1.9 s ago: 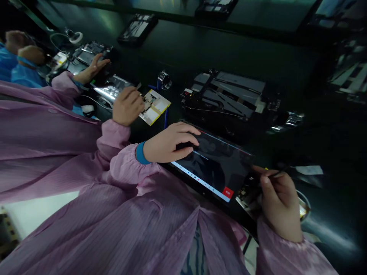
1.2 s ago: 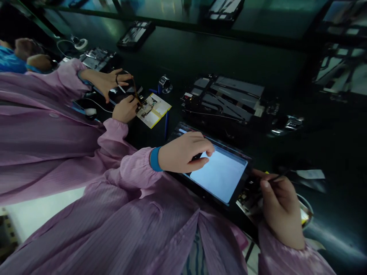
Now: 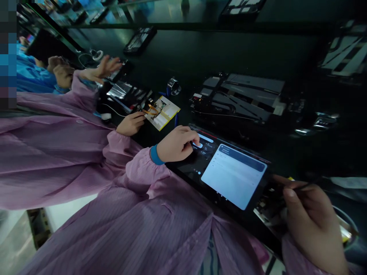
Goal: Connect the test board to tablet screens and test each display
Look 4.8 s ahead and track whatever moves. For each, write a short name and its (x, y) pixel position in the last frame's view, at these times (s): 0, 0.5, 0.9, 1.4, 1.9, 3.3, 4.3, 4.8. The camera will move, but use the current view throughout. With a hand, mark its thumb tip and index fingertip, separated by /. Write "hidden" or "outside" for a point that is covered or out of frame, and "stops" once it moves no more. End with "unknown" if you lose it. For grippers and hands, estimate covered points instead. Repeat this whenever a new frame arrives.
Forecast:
black tablet screen: (221, 170) (221, 170) (221, 170) (221, 170) (221, 170) (221, 170) (212, 165) (212, 163)
left hand: (187, 145)/(198, 147) (178, 157)/(186, 164) (178, 157)/(185, 164) (177, 152)/(184, 157) (174, 166)/(181, 174) (193, 165)/(196, 166) (184, 120)/(188, 120) (190, 121)/(188, 124)
right hand: (281, 186)/(283, 189) (280, 186)/(282, 190) (281, 185)/(283, 189) (282, 186)/(284, 189) (280, 186)/(283, 188) (283, 187)/(283, 189) (297, 186)/(292, 189) (286, 185)/(286, 192)

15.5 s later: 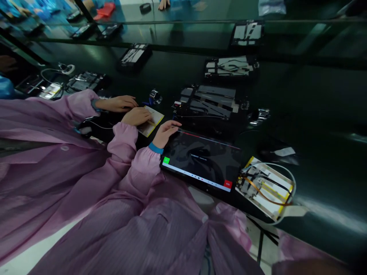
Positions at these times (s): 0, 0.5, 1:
left hand: (178, 129)/(179, 126) (174, 129)/(179, 126) (172, 125)/(170, 120)

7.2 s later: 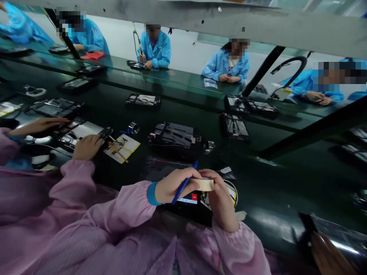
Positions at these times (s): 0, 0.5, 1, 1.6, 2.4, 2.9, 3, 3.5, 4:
blue pen: (185, 183) (175, 179) (176, 181) (177, 185) (176, 181) (178, 170) (178, 179) (188, 184) (188, 186)
roll of beige masking tape: (202, 184) (201, 184) (197, 192) (196, 197) (190, 200) (195, 188) (194, 191) (196, 175) (197, 176)
left hand: (201, 185)/(201, 182) (189, 182)/(183, 180) (191, 184)/(184, 183) (194, 188)/(187, 187) (194, 186)/(185, 183) (191, 166)/(183, 166) (197, 178)/(185, 174) (197, 180)/(192, 183) (197, 180)/(194, 186)
right hand: (212, 183)/(203, 180) (216, 175)/(209, 186) (197, 197)/(194, 191) (196, 198)/(200, 197) (199, 197)/(196, 196) (212, 177)/(209, 178) (211, 175)/(208, 176) (206, 181)/(213, 180) (205, 181)/(202, 186)

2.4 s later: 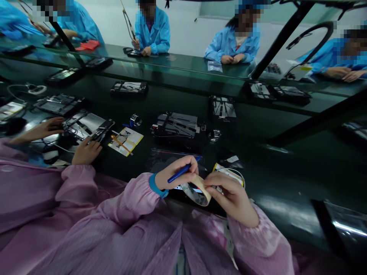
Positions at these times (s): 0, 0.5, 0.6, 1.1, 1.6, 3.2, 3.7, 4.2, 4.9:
blue pen: (181, 172) (182, 160) (183, 170) (194, 174) (194, 176) hidden hidden (185, 169) (146, 155)
roll of beige masking tape: (197, 190) (201, 178) (200, 182) (202, 166) (203, 167) hidden hidden outside hidden
left hand: (200, 177)/(190, 174) (196, 156)/(188, 157) (203, 168)/(190, 164) (204, 170)/(198, 174) (203, 171)/(200, 177) unknown
right hand: (205, 187)/(203, 187) (219, 167)/(216, 168) (218, 165)/(215, 165) (213, 171)/(220, 169) (211, 171)/(209, 176) unknown

